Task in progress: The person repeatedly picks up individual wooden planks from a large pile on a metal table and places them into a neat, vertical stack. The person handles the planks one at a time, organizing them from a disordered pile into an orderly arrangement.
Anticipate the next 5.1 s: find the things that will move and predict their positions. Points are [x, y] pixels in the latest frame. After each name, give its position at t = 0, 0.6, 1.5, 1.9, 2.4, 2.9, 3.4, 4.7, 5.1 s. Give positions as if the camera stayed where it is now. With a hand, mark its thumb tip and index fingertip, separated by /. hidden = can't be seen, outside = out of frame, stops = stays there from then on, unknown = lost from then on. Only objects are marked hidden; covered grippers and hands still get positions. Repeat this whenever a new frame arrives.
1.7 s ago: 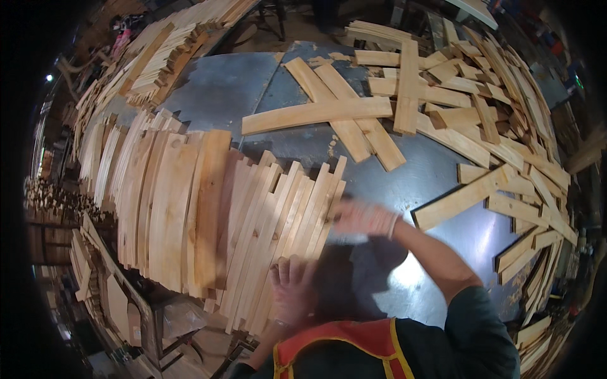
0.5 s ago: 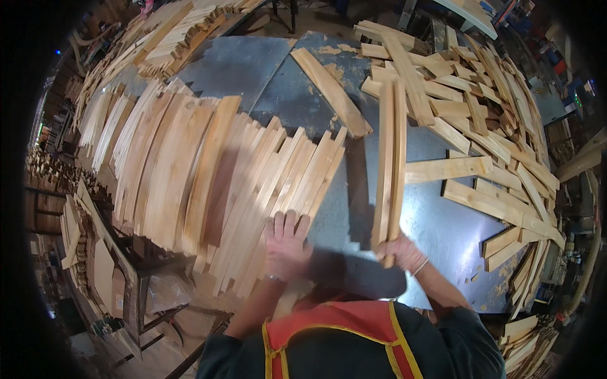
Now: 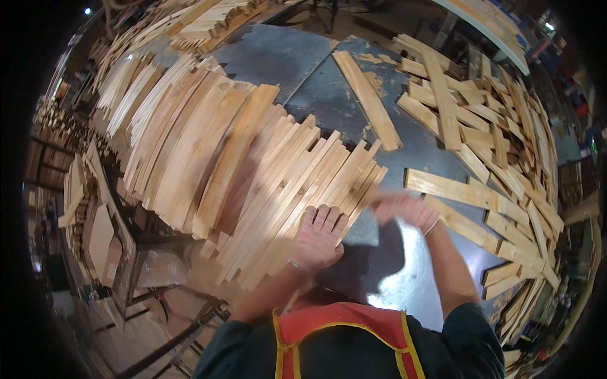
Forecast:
pale wooden plank: [367, 99] [387, 100] [467, 333] outside hidden hidden hidden hidden hidden
pale wooden plank: [451, 189] [451, 189] [451, 189] [425, 234] [424, 243] [354, 239] [345, 239] [345, 239] hidden
knotty wooden plank: [460, 225] [460, 225] [460, 225] [460, 225] [460, 225] [435, 277] [399, 234] [357, 244] [357, 244]
pale wooden plank: hidden hidden [471, 232] [471, 232] [471, 232] [471, 232] [471, 232] [382, 250] [359, 240]
pale wooden plank: hidden hidden hidden hidden hidden hidden hidden [512, 236] [502, 218]
left hand: [341, 243]/[344, 218] [337, 242]/[341, 223] [417, 279]/[436, 269] [414, 218]/[430, 200] [421, 235]/[414, 211] [345, 244]/[344, 222] [372, 276]/[364, 253] [366, 269]/[367, 251] [315, 268]/[316, 249]
right hand: [376, 210]/[368, 202] [413, 160]/[418, 135] [457, 336]/[463, 325] outside [481, 315]/[490, 304] [443, 276]/[446, 279] [417, 247]/[418, 245] [432, 255]/[437, 241] [497, 250]/[508, 243]

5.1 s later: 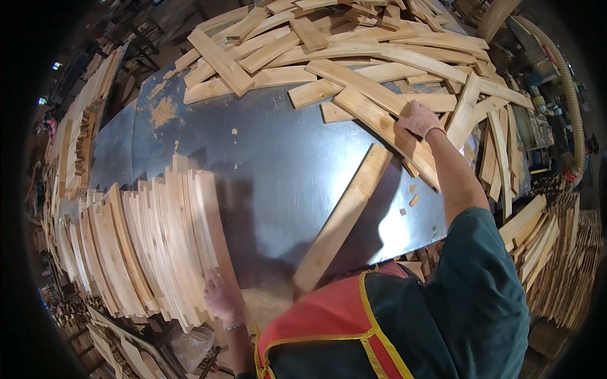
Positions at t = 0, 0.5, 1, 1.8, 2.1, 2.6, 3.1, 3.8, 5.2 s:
pale wooden plank: [343, 218] [333, 223] [287, 248] [228, 240] [228, 240] hidden hidden hidden hidden
pale wooden plank: [365, 89] [369, 140] [328, 153] [239, 228] [234, 235] [234, 235] [234, 235] hidden hidden
knotty wooden plank: [389, 133] [370, 174] [330, 189] [327, 189] [324, 193] [253, 226] [239, 226] [239, 218] hidden
pale wooden plank: [389, 106] [389, 106] [389, 106] [389, 106] [389, 106] [306, 150] [274, 217] [250, 219] hidden
honey-colored wooden plank: hidden hidden hidden [269, 108] [269, 108] [269, 108] [269, 108] [269, 108] [262, 141]
pale wooden plank: hidden hidden hidden [276, 105] [276, 105] [276, 105] [276, 105] [240, 114] [411, 208]
left hand: [225, 280]/[209, 267] [317, 280]/[304, 256] [277, 288]/[265, 270] [251, 265]/[223, 248] [305, 230]/[281, 211] [265, 236]/[255, 227] [251, 246]/[227, 230] [254, 254]/[234, 237] [293, 196]/[265, 174]
right hand: [400, 121]/[411, 104] [391, 188]/[401, 164] [339, 208]/[356, 168] [345, 208]/[342, 174] [338, 216]/[334, 186] [333, 146]/[345, 121] [283, 246]/[290, 215] [292, 122]/[295, 95] [423, 226]/[429, 199]

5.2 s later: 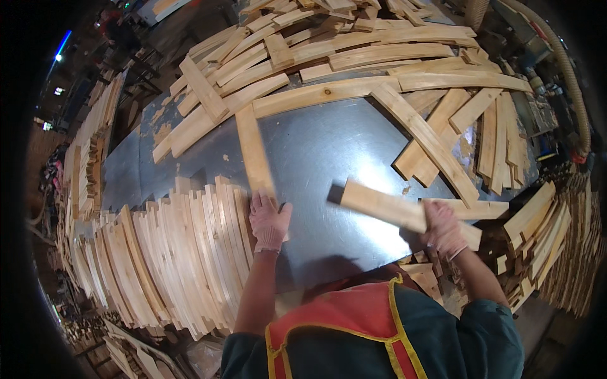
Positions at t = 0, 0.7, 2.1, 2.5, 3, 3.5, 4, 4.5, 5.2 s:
honey-colored wooden plank: [254, 156] [235, 170] [235, 170] [235, 170] [235, 170] [235, 170] [227, 173] [301, 199] [281, 232]
long wooden plank: [425, 142] [404, 155] [261, 234] [261, 234] hidden hidden hidden hidden hidden
pale wooden plank: [451, 81] [451, 81] [340, 139] [314, 199] [266, 232] [266, 232] [266, 232] hidden hidden
knotty wooden plank: [322, 95] [322, 95] [322, 95] [322, 95] [322, 95] [224, 145] [240, 155] [317, 194] [286, 230]
left hand: [289, 207]/[262, 187] [296, 225]/[271, 210] [270, 269]/[257, 256] [280, 266]/[252, 253] [283, 272]/[264, 254] [279, 271]/[263, 255] [280, 272]/[263, 256] [281, 266]/[256, 248] [318, 252]/[307, 228]
right hand: [422, 230]/[426, 202] [408, 174]/[407, 137] [380, 149]/[370, 130] [314, 217]/[317, 207] [279, 171]/[276, 151] [277, 163]/[269, 127] [294, 185]/[281, 159] [337, 248]/[340, 210] [459, 223]/[459, 198]

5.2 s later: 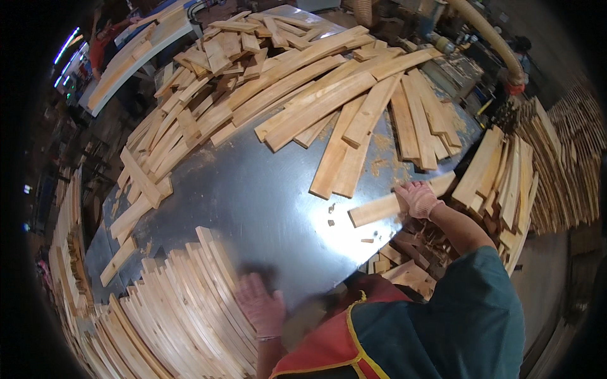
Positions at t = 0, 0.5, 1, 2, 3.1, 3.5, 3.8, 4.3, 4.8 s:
short wooden plank: [400, 201] [356, 230] [364, 242] [245, 289] hidden hidden hidden hidden hidden
pale wooden plank: [321, 111] [285, 136] [305, 164] [241, 292] [241, 292] hidden hidden hidden hidden
pale wooden plank: hidden hidden hidden [279, 181] [266, 247] [258, 278] [250, 293] hidden hidden
pale wooden plank: hidden hidden hidden hidden [283, 144] [277, 250] [257, 282] [249, 282] hidden
honey-colored wooden plank: hidden hidden hidden hidden [331, 184] [331, 184] [331, 184] [302, 223] [254, 276]
rough-edged wooden plank: hidden hidden hidden hidden hidden hidden [249, 293] [221, 278] [243, 236]
left hand: [274, 293]/[253, 275] [329, 249]/[311, 222] [340, 264]/[322, 245] [281, 328]/[259, 319] [298, 295]/[291, 284] [299, 322]/[279, 314] [287, 338]/[272, 331] [274, 336]/[266, 338] [291, 308]/[269, 300]
right hand: [402, 215]/[392, 192] [301, 139]/[288, 124] [321, 172]/[317, 164] [285, 218]/[265, 213] [284, 163]/[281, 143] [276, 279]/[277, 254] [275, 282]/[270, 263] [300, 255]/[300, 220] [299, 318]/[278, 308]

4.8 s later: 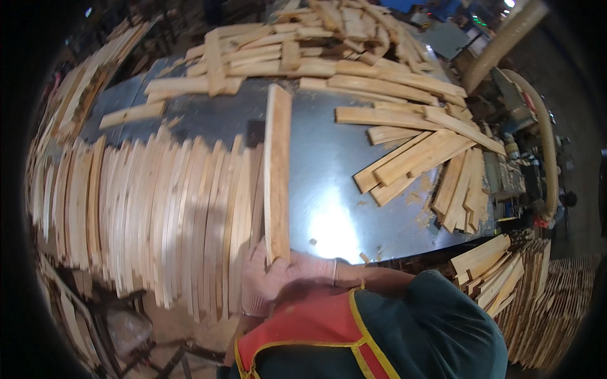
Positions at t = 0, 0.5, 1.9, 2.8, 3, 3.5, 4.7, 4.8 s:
rough-edged wooden plank: [277, 172] [381, 28] hidden hidden hidden hidden hidden hidden
bundle of wooden planks: hidden [241, 213] [252, 227] [241, 216] [241, 216] [241, 216] [251, 232] [239, 232]
pale wooden plank: hidden hidden hidden [403, 123] [406, 119] [366, 141] [232, 260] [232, 260]
left hand: [280, 260]/[264, 241] [292, 254]/[282, 229] [234, 302]/[225, 281] [218, 269]/[191, 251] [255, 256]/[240, 230] [256, 254]/[243, 229] [219, 307]/[227, 302] [208, 316]/[213, 304]
right hand: [279, 274]/[262, 254] [371, 93]/[376, 80] [260, 231]/[267, 213] [300, 199]/[301, 183] [365, 133]/[371, 111] [359, 132]/[356, 126] [268, 203]/[261, 184] [243, 174]/[224, 162]

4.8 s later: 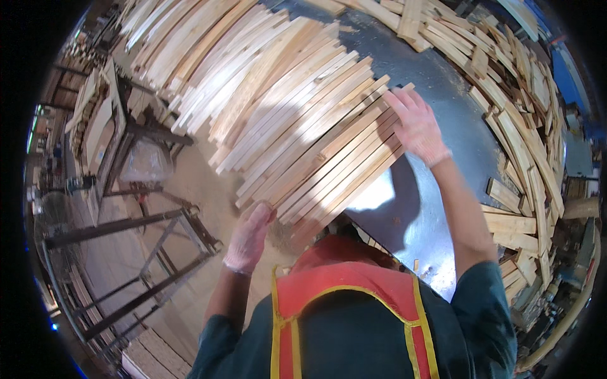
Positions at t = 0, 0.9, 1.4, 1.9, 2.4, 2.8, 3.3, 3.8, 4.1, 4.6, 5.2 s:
bundle of wooden planks: [346, 161] [349, 153] [350, 149] [350, 149] [349, 164] [366, 149] stops
pale wooden plank: hidden [497, 225] [464, 377] hidden hidden hidden hidden hidden hidden hidden hidden
wide knotty wooden plank: hidden hidden hidden [317, 142] [316, 145] [313, 147] [356, 136] [485, 275] outside hidden hidden
pale wooden plank: hidden hidden hidden hidden hidden hidden hidden [519, 232] [519, 232] [519, 232] [430, 155]
left hand: [262, 210]/[274, 202] [352, 173]/[361, 149] [360, 167]/[364, 142] [237, 173]/[229, 170] [260, 208]/[267, 207] [240, 205]/[251, 200] [311, 232]/[306, 186] [345, 188]/[353, 154] [347, 179]/[358, 156] [332, 188]/[343, 161] [342, 185]/[348, 163]
right hand: [397, 121]/[391, 97] [485, 248]/[483, 243] [467, 362]/[475, 362] [402, 201]/[414, 185] [381, 170]/[395, 154] [381, 186]/[397, 167] [366, 178]/[354, 168] [455, 309]/[461, 299] outside [473, 200]/[481, 202] [429, 174]/[433, 158]

